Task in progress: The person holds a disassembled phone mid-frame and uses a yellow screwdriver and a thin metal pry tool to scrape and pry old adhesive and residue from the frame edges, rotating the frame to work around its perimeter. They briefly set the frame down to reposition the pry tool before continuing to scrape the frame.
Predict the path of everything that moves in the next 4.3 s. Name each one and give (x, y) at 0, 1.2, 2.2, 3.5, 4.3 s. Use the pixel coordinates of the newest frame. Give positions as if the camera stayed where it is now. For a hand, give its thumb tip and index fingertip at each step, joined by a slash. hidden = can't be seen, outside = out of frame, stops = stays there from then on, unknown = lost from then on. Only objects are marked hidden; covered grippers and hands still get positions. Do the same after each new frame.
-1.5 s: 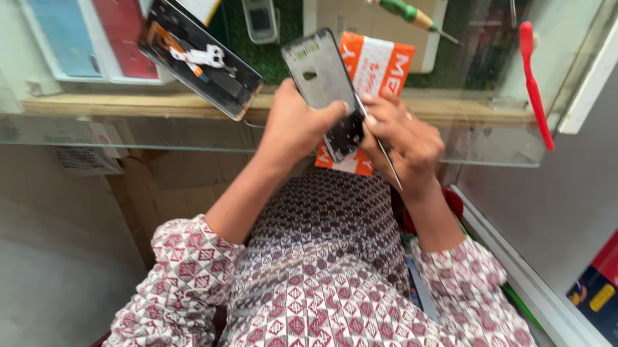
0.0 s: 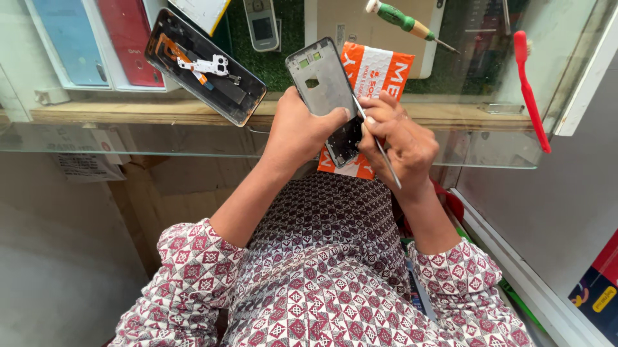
thin metal pry tool: (378, 143) (382, 147) (379, 147) (377, 141) (372, 130)
right hand: (365, 123)/(372, 127) (369, 124)/(375, 130) (368, 123)/(374, 127) (362, 119)/(369, 118) (359, 115)/(367, 115)

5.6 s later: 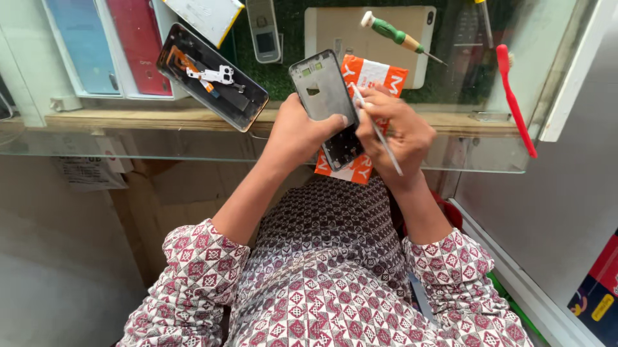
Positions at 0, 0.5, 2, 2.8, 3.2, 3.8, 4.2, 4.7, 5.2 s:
grey phone mid-frame: (326, 108) (308, 131) (343, 36) (325, 70) (318, 68) (323, 68) (351, 90) (352, 58) (464, 53)
thin metal pry tool: (378, 130) (433, 153) hidden hidden (484, 199) stops
red toothbrush: (513, 101) (513, 101) (478, 112) (456, 127) (461, 73) (493, 107) (431, 90) (468, 98) (587, 98)
left hand: (342, 121)/(335, 105) (327, 137)/(322, 116) (385, 62)/(372, 45) (363, 86)/(347, 67) (353, 82)/(349, 68) (357, 82)/(354, 66) (389, 108)/(392, 76) (387, 68)/(379, 57) (367, 124)/(350, 123)
right hand: (366, 111)/(371, 107) (412, 133)/(422, 140) (469, 98)/(467, 118) (458, 109)/(458, 124) (449, 81)/(450, 93) (480, 100)/(476, 114) (439, 81)/(441, 91) (456, 96)/(453, 88) (561, 79)/(554, 74)

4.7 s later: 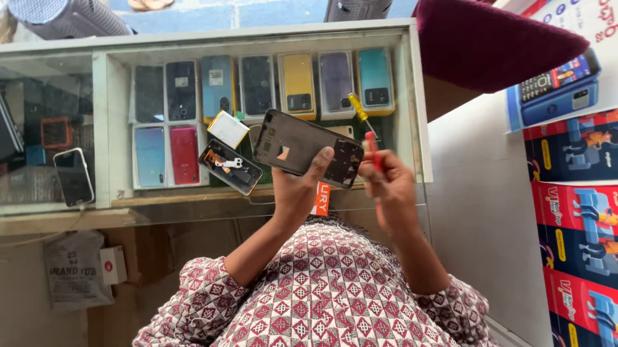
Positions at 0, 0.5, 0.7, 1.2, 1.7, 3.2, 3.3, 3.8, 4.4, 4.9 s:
grey phone mid-frame: (308, 149) (373, 147) (388, 156) (390, 164) (390, 171) (330, 214) (327, 210) (313, 206) (307, 197) (315, 198)
red toothbrush: (378, 166) (441, 160) (457, 167) (458, 171) (458, 177) (374, 175) (379, 163) (363, 165) (339, 171) (372, 157)
left hand: (327, 152)/(323, 149) (328, 196)/(318, 198) (330, 197)/(331, 193) outside outside (343, 193)/(356, 174) (339, 189)/(352, 173) (320, 184)/(329, 171) (309, 174)/(316, 162) (319, 175)/(327, 164)
right hand: (371, 166)/(371, 163) (424, 153)/(421, 151) (440, 159)/(438, 157) (442, 165)/(439, 163) (441, 171)/(440, 169) (366, 163)/(394, 156) (366, 158)/(396, 155) (360, 159)/(377, 169) (342, 165)/(355, 179) (364, 151)/(371, 150)

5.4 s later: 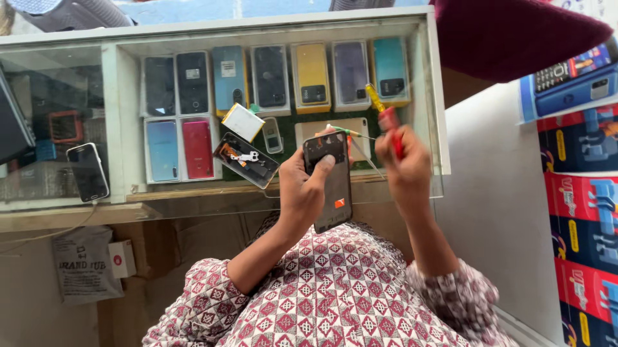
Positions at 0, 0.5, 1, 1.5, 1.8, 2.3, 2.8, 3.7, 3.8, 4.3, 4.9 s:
grey phone mid-frame: (328, 181) (321, 172) (326, 168) (338, 163) (321, 149) (311, 146) (334, 145) (316, 227) (297, 223) (262, 232) (283, 209)
red toothbrush: (397, 143) (353, 178) (361, 179) (369, 157) (368, 190) (395, 178) (400, 175) (391, 151) (415, 147) stops
orange and white Mercury packet: (334, 132) (334, 132) (334, 132) (334, 132) (334, 132) (334, 132) (334, 132) (334, 132) (334, 132) (331, 158) (327, 144)
green-handled screwdriver: (349, 132) (349, 132) (349, 132) (349, 132) (349, 132) (349, 132) (349, 132) (349, 132) (349, 132) (349, 132) (356, 99)
left hand: (329, 159)/(333, 138) (322, 151)/(324, 146) (323, 145)/(327, 138) (335, 136)/(341, 131) (316, 122)/(323, 112) (305, 123)/(312, 110) (319, 131)/(319, 105) (319, 203)/(329, 185) (298, 201)/(304, 183) (258, 219)/(261, 198) (285, 195)/(278, 166)
right hand: (382, 145)/(383, 153) (347, 168)/(348, 175) (361, 174)/(365, 188) (367, 154)/(376, 171) (359, 178)/(368, 198) (387, 179)/(384, 194) (393, 184)/(382, 170) (375, 158)/(374, 158) (401, 151)/(407, 143) (324, 184)/(351, 155) (353, 158)/(356, 136)

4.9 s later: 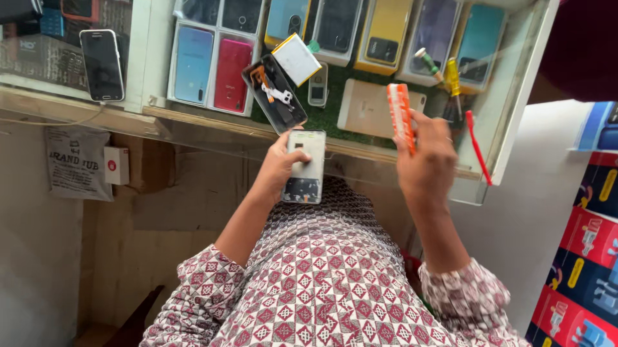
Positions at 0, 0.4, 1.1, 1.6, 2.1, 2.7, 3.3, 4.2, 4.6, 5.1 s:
grey phone mid-frame: (304, 167) (271, 166) (233, 179) (248, 178) (267, 180) (326, 166) (329, 169) (350, 156) (346, 153) (360, 131)
thin metal pry tool: (422, 137) (422, 137) (422, 137) (422, 137) (422, 137) (422, 137) (424, 153) (437, 189) (394, 184) (391, 180)
orange and white Mercury packet: (402, 119) (392, 117) (373, 120) (319, 179) (366, 161) (358, 101) stops
left hand: (311, 153)/(311, 119) (276, 149)/(282, 123) (235, 159)/(245, 143) (248, 165)/(253, 144) (265, 172)/(266, 149) (331, 156)/(324, 124) (325, 170)/(315, 136) (342, 163)/(331, 116) (343, 158)/(334, 114) (332, 170)/(328, 169)
right hand: (395, 135)/(409, 112) (407, 131)/(416, 122) (395, 141)/(384, 125) (356, 189)/(350, 189) (377, 179)/(381, 179) (375, 142)/(395, 127) (414, 182)/(425, 166) (429, 203)/(429, 199) (381, 189)/(388, 192) (384, 194)/(382, 186)

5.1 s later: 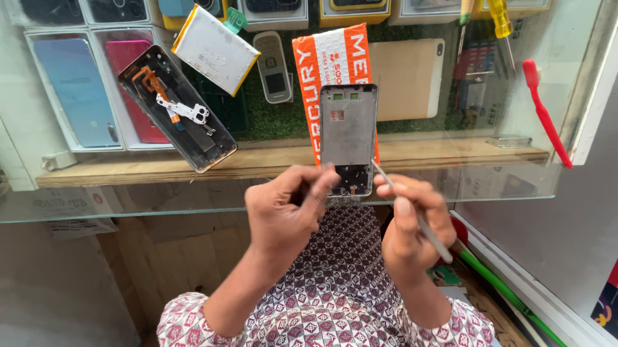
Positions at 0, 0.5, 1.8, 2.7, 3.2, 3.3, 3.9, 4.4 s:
grey phone mid-frame: (349, 141) (349, 141) (349, 141) (349, 141) (354, 138) (352, 137) (354, 146) (334, 135)
thin metal pry tool: (412, 211) (412, 261) (412, 228) (437, 217) (423, 180) (426, 174) (431, 168) (422, 171)
left hand: (327, 176)/(322, 173) (361, 219)/(365, 208) (350, 221)/(349, 219) (341, 186)/(344, 190) (377, 173)/(338, 116) (375, 172)/(333, 116) (376, 130)/(360, 117) (344, 109)/(332, 93)
right hand: (403, 202)/(398, 189) (419, 250)/(401, 236) (388, 223)/(404, 203) (420, 197)/(426, 198) (413, 150)/(421, 149) (414, 145)/(423, 145) (410, 141)/(424, 143) (402, 143)/(410, 147)

